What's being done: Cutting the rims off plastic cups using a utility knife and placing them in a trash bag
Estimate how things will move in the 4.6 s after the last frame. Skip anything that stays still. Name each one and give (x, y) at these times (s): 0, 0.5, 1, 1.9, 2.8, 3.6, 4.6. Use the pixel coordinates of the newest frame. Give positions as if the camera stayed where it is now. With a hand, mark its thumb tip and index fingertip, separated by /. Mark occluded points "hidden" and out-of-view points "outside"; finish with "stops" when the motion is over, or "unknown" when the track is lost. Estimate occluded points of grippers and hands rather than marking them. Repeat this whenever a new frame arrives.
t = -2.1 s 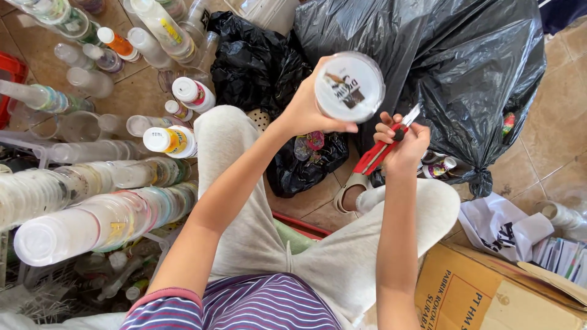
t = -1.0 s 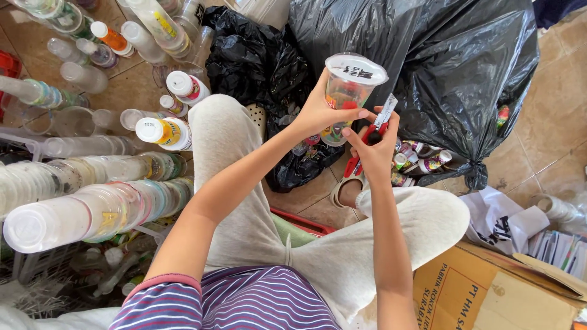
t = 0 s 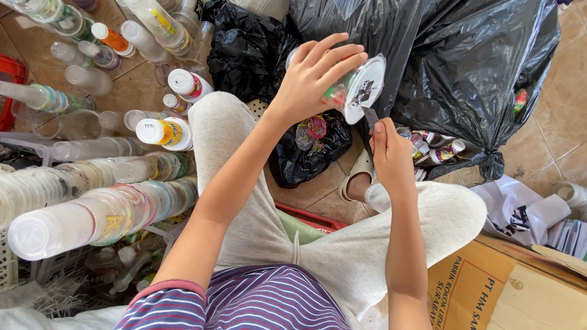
clear printed plastic cup with white film lid: (338, 84) (340, 85) (328, 99) (336, 99) (337, 82) (347, 84) (348, 91)
red utility knife: (375, 131) (372, 125) (360, 132) (378, 121) (376, 103) (399, 112) hidden
left hand: (356, 91)/(365, 53) (340, 103)/(372, 65) (318, 123)/(351, 81) (329, 130)/(352, 70) (321, 110)/(345, 62) (347, 110)/(366, 56) (344, 112)/(384, 83)
right hand: (378, 125)/(373, 136) (373, 125)/(376, 129) (362, 129)/(368, 130) (372, 122)/(385, 116) (374, 102)/(385, 104) (410, 99)/(395, 114) (371, 114)/(372, 121)

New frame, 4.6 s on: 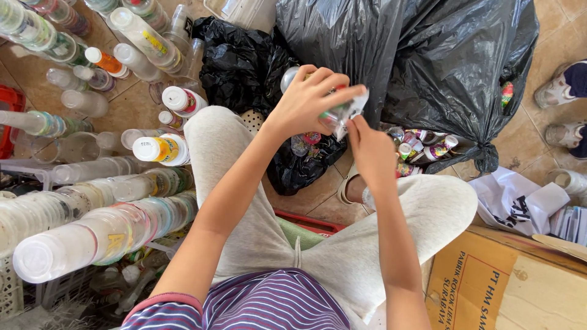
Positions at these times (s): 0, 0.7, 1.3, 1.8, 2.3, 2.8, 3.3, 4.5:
clear printed plastic cup with white film lid: (328, 101) (316, 90) (323, 93) (329, 97) (334, 98) (340, 97) (317, 152) (322, 103)
red utility knife: hidden (346, 124) (349, 123) (355, 124) (363, 120) (370, 131) (376, 135) (372, 119)
left hand: (327, 121)/(361, 92) (326, 85)/(354, 81) (334, 94)/(359, 83) (336, 105)/(361, 86) (340, 108)/(363, 83) (343, 126)/(335, 69) (331, 159)/(347, 133) (327, 126)/(335, 75)
right hand: (351, 122)/(354, 129) (347, 126)/(350, 135) (348, 125)/(349, 137) (357, 129)/(364, 133) (361, 123)/(359, 137) (378, 119)/(365, 129) (350, 136)/(360, 129) (375, 121)/(370, 126)

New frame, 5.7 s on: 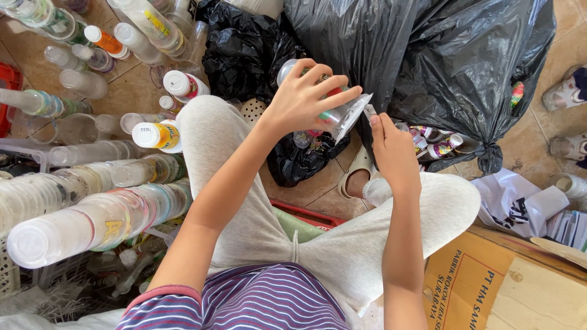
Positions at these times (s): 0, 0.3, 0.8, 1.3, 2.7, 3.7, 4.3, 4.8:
clear printed plastic cup with white film lid: (326, 101) (330, 100) (333, 99) (328, 102) (334, 90) (317, 86) (336, 84) (346, 85)
red utility knife: (371, 116) (372, 115) (371, 112) (366, 114) (374, 96) (361, 113) (370, 104) (387, 105)
left hand: (333, 114)/(358, 87) (334, 120)/(356, 84) (336, 117)/(354, 75) (327, 129)/(342, 80) (343, 107)/(350, 59) (327, 100)/(350, 76) (341, 114)/(339, 51) (359, 107)/(339, 60)
right hand: (375, 119)/(375, 132) (374, 119)/(378, 129) (374, 107)/(370, 132) (364, 115)/(371, 124) (376, 95)/(373, 108) (348, 109)/(362, 113) (372, 94)/(367, 121) (384, 90)/(376, 117)

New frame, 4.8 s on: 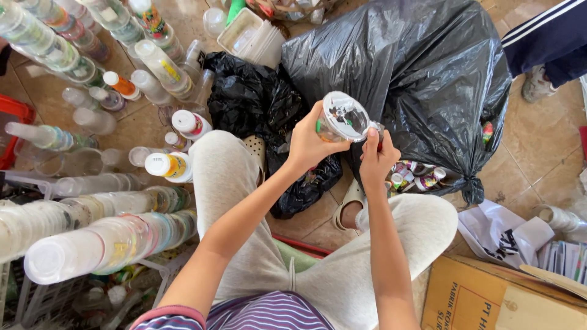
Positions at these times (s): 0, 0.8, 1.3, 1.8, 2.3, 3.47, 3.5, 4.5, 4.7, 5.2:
clear printed plastic cup with white film lid: (340, 119) (328, 139) (318, 133) (306, 121) (301, 112) (298, 120) (296, 119) (299, 105) (298, 101) (304, 105)
red utility knife: (377, 138) (367, 137) (347, 143) (331, 152) (326, 153) (337, 140) (337, 138) (329, 136) (328, 130) (335, 130)
left hand: (352, 138)/(334, 99) (315, 123)/(329, 106) (323, 113)/(325, 110) (296, 103)/(296, 100) (296, 89)/(298, 84) (301, 103)/(303, 101) (300, 102)/(303, 101) (332, 110)/(331, 110) (332, 109)/(331, 111) (329, 109)/(335, 114)
right hand: (374, 125)/(368, 148) (362, 134)/(364, 156) (336, 141)/(350, 157) (321, 151)/(334, 169) (317, 152)/(330, 159) (329, 137)/(332, 144) (334, 131)/(334, 142) (330, 135)/(334, 142) (331, 131)/(335, 137) (331, 133)/(335, 146)

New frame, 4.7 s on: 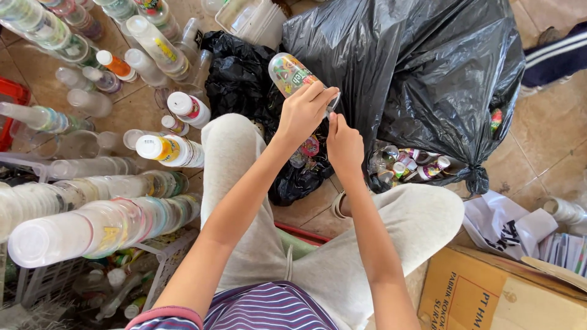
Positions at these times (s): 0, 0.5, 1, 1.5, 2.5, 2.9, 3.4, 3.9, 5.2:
clear printed plastic cup with white film lid: (299, 82) (306, 87) (313, 93) (308, 88) (336, 88) (322, 106) (335, 115) (333, 117) (343, 138)
red utility knife: (330, 116) (337, 115) (344, 115) (341, 124) (375, 100) (358, 100) (356, 101) (358, 104) (378, 108)
left hand: (335, 91)/(333, 93) (331, 92)/(337, 97) (331, 90)/(340, 84) (326, 98)/(333, 91) (333, 116)/(328, 111) (320, 113)/(305, 85) (322, 110)/(335, 93) (321, 110)/(330, 109) (346, 129)/(343, 118)
right hand: (333, 117)/(337, 124) (334, 119)/(337, 133) (342, 116)/(343, 129) (325, 117)/(340, 136) (345, 92)/(370, 95) (335, 106)/(347, 98) (325, 101)/(348, 95) (337, 94)/(343, 104) (365, 94)/(363, 99)

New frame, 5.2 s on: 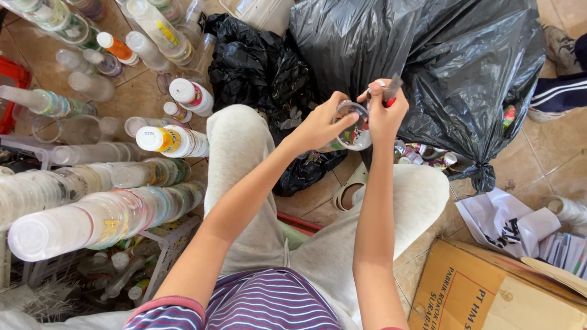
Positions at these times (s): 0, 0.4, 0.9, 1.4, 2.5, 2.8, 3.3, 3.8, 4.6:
clear printed plastic cup with white film lid: (350, 126) (348, 128) (322, 81) (315, 72) (317, 78) (337, 107) (334, 111) (333, 118) (318, 95)
red utility knife: (389, 95) (399, 99) (391, 114) (341, 136) (361, 102) (369, 103) (360, 107) (365, 97) (359, 74)
left hand: (354, 116)/(351, 104) (347, 102)/(361, 101) (292, 73)/(302, 62) (296, 54)/(304, 42) (338, 79)/(347, 67) (338, 85)/(346, 72) (337, 88)/(346, 86) (321, 96)/(335, 94) (302, 78)/(312, 68)
right hand: (376, 79)/(373, 85) (394, 80)/(388, 86) (413, 86)/(404, 91) (336, 112)/(337, 112) (340, 95)/(351, 105) (362, 95)/(362, 102) (336, 100)/(354, 98) (348, 84)/(348, 95) (347, 54)/(341, 69)

